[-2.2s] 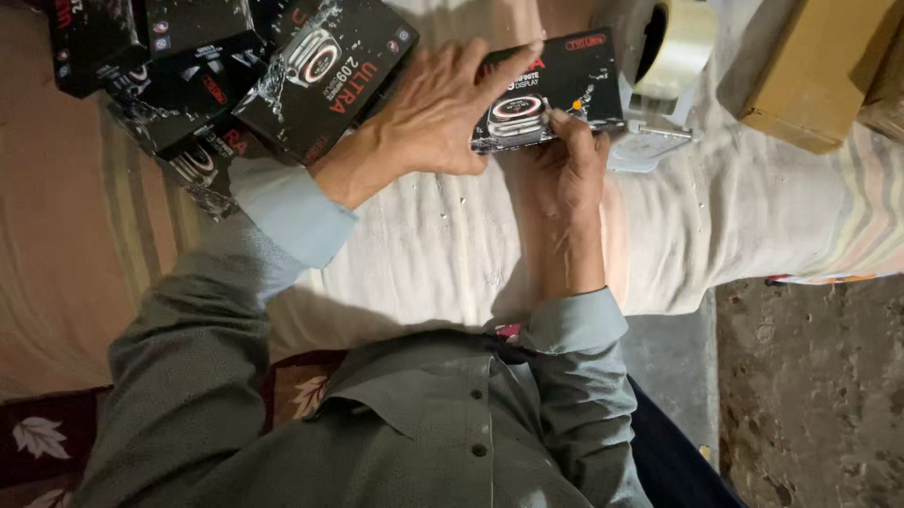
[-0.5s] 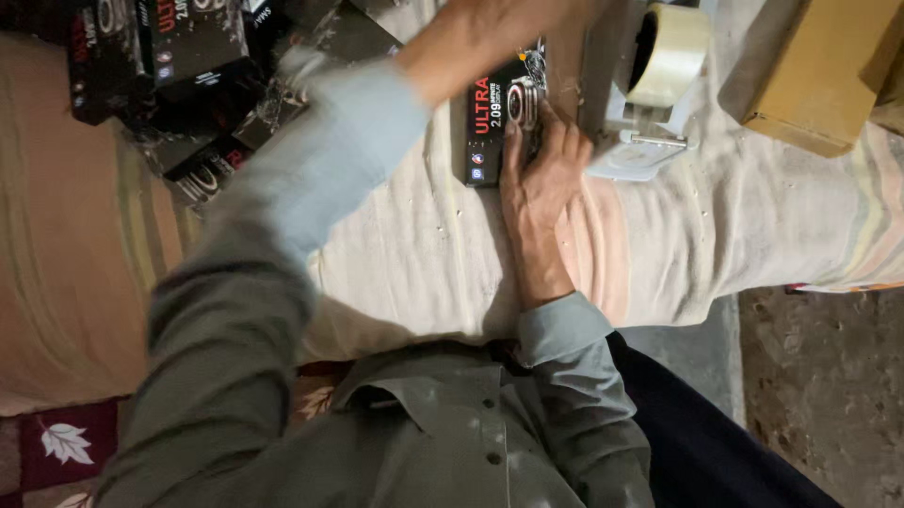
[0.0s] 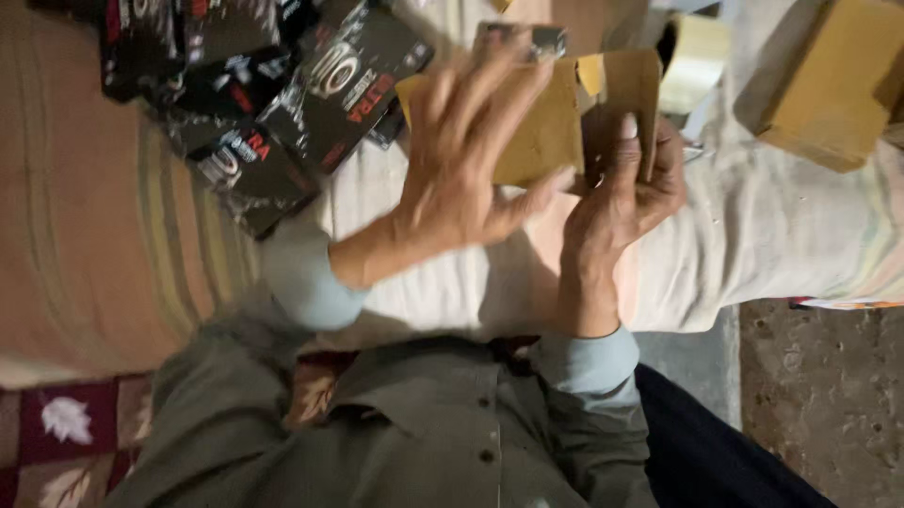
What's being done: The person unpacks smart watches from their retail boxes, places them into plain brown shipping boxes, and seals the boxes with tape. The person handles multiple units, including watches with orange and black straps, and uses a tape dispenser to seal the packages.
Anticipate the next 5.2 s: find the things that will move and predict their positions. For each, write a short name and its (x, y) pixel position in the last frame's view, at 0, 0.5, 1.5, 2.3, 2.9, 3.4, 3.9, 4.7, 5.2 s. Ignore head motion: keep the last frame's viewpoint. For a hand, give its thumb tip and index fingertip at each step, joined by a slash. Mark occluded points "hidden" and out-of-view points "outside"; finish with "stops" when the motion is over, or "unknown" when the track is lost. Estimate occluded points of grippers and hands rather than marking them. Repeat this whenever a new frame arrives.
black ULTRA smartwatch box: (520, 42) (520, 42) (520, 42) (821, 154) (656, 154) (616, 127) (580, 103) (602, 117) hidden
brown shipping box: (534, 124) (521, 139) (492, 154) (497, 136) (500, 126) (505, 122) (511, 117) (517, 131) (523, 132)
left hand: (568, 180)/(543, 62) (560, 102)/(555, 72) (443, 138)/(459, 111) unknown
right hand: (631, 123)/(622, 117) (601, 104)/(586, 107) (564, 143)/(587, 114) (878, 175)/(894, 166) (729, 107)/(739, 80) (567, 141)/(684, 122) (623, 149)/(658, 115) (606, 151)/(615, 101) (615, 149)/(623, 103)

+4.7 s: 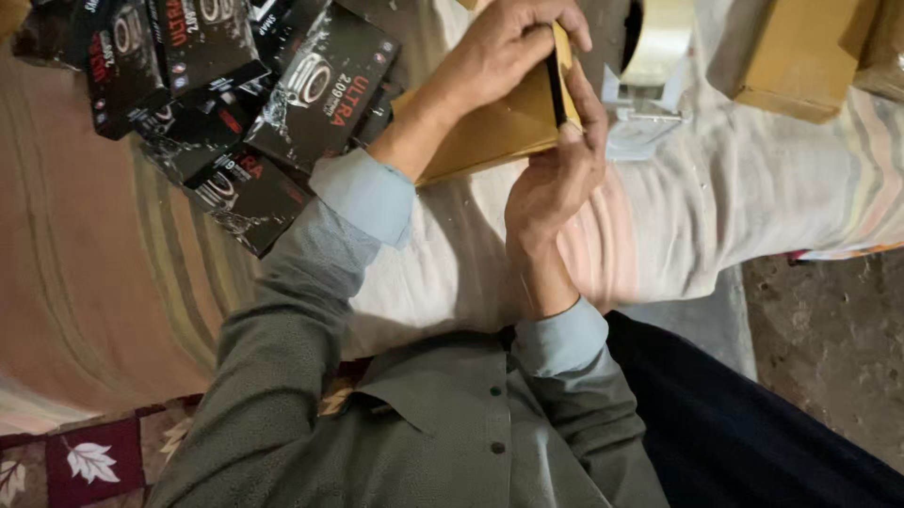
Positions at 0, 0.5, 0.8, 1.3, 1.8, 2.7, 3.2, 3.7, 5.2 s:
brown shipping box: (487, 116) (493, 117) (480, 124) (479, 101) (486, 112) (470, 112) (459, 127) (433, 169) (447, 161)
left hand: (555, 27)/(583, 32) (570, 37)/(578, 43) (572, 104)/(578, 56) (534, 141)/(559, 80) (611, 143)/(573, 81) (560, 146)/(567, 64) (538, 160)/(551, 92) (495, 255)/(520, 178) (542, 194)/(531, 95)
right hand: (573, 126)/(576, 77) (581, 123)/(586, 79) (550, 144)/(565, 95) (684, 111)/(687, 109) (690, 79)/(693, 92) (621, 147)/(616, 161) (619, 176)/(614, 191) (535, 210)/(540, 212) (515, 207)/(556, 167)

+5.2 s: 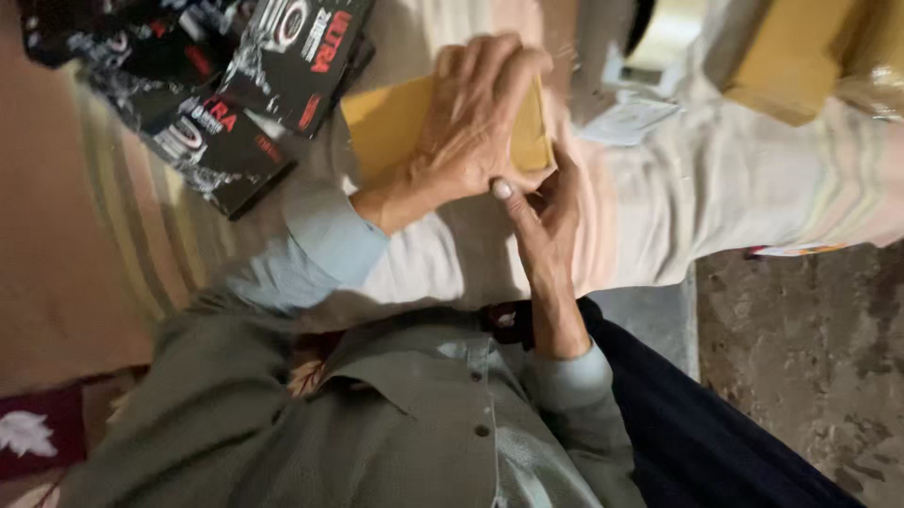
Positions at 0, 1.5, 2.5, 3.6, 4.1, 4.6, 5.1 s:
brown shipping box: (441, 130) (507, 111) (524, 136) (482, 67) (487, 63) (483, 63) (490, 55)
left hand: (534, 174)/(538, 67) (518, 86)/(477, 13) (555, 114)/(561, 56) (477, 44)/outside (481, 51)/outside (466, 40)/(460, 5) (481, 88)/(465, 2)
right hand: (510, 185)/(550, 148) (527, 65)/(563, 72) (617, 105)/(583, 75) (503, 55)/(553, 31) (527, 44)/(545, 10) (503, 45)/(525, 10) (484, 82)/(549, 18)

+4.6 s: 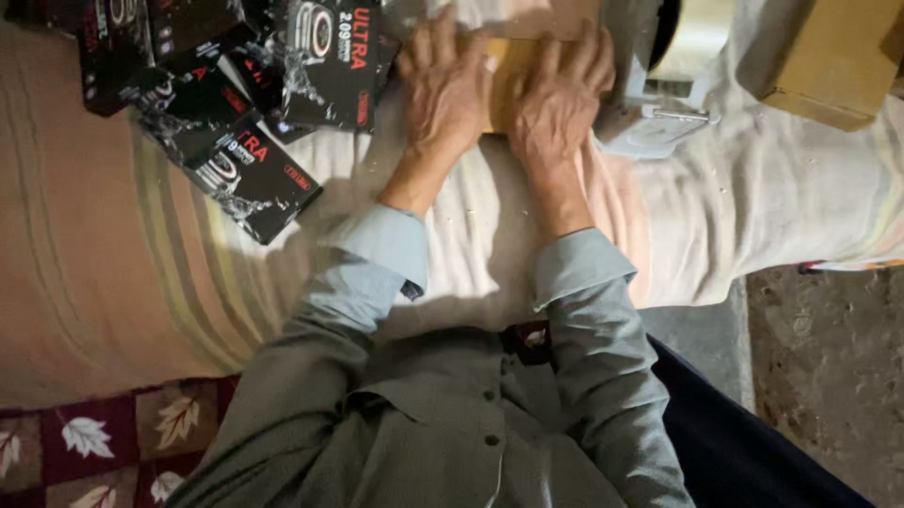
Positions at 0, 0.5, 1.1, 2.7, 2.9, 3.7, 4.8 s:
brown shipping box: (506, 85) (521, 82) (504, 52) (518, 64) (520, 79) (531, 75) (545, 73)
left hand: (488, 63)/(481, 29) (503, 111)/(485, 27) (494, 72)/outside (512, 52)/(476, 12) (519, 20)/(496, 2) (488, 52)/(447, 18) (508, 36)/(480, 11)
right hand: (526, 66)/(548, 31) (506, 105)/(573, 38) (561, 80)/(596, 18) (542, 59)/(577, 35) (547, 42)/(575, 32) (560, 66)/(605, 41) (575, 34)/(596, 27)

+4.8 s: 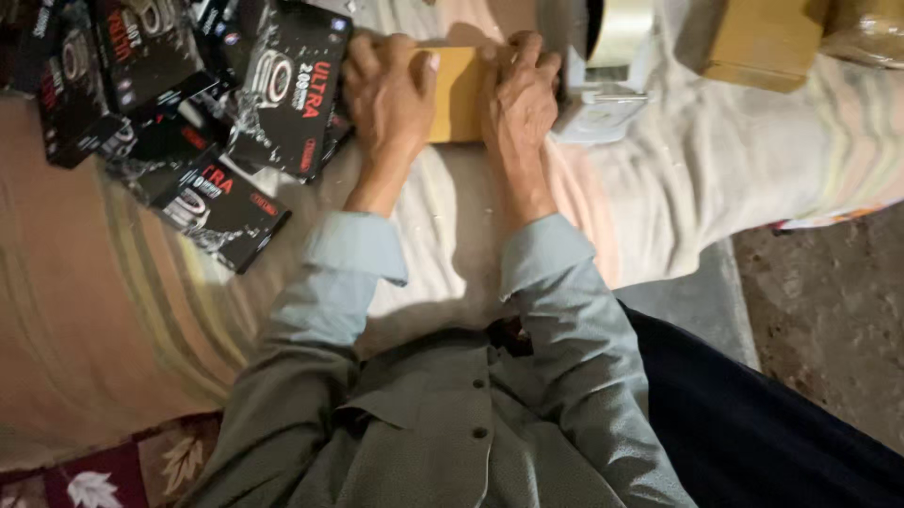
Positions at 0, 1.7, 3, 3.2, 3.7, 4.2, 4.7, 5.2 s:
brown shipping box: (452, 93) (674, 32) stops
black ULTRA smartwatch box: (290, 90) (290, 90) (348, 92) (359, 92) (427, 100) (395, 112) (367, 118) (365, 118)
brown shipping box: hidden (417, 27) (351, 148) (249, 137) (254, 161) stops
white plastic tray: hidden hidden hidden hidden hidden (432, 117) (459, 98) (474, 80)
left hand: (435, 61)/(405, 43) (366, 69)/(399, 46) unknown
right hand: (495, 49)/(515, 40) (514, 101)/(523, 76) (345, 199)/(389, 128) (348, 167)/(358, 132) (450, 108)/(434, 120) (454, 119)/(449, 118) (428, 145)/(450, 80) (470, 136)/(523, 50)

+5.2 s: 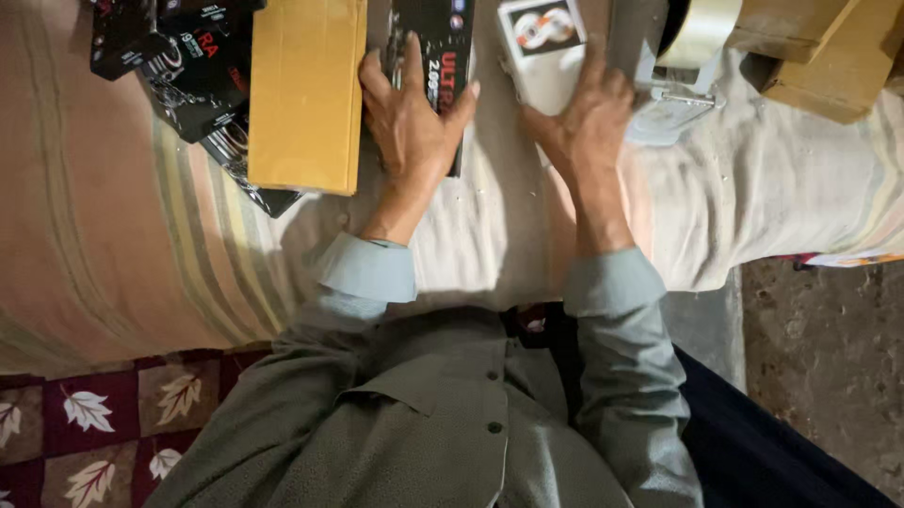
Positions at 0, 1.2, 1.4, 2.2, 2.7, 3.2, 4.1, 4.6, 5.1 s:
white plastic tray: (545, 56) (499, 86) (502, 90) (505, 102) stops
silver smartwatch body: hidden (581, 142) (586, 115) (571, 97) (585, 121) (575, 93) (584, 114) (574, 113) (566, 107)
left hand: (474, 93)/(413, 37) (479, 73)/(473, 55) (481, 77)/(474, 61) (478, 91)/(483, 67) stops
right hand: (529, 114)/(602, 32) (573, 146)/(590, 132) (590, 126)/(599, 105) (585, 103)/(580, 76) (626, 92)/(569, 88) (602, 97)/(580, 66) (577, 117)/(587, 83) (591, 120)/(571, 91) (561, 130)/(612, 28)

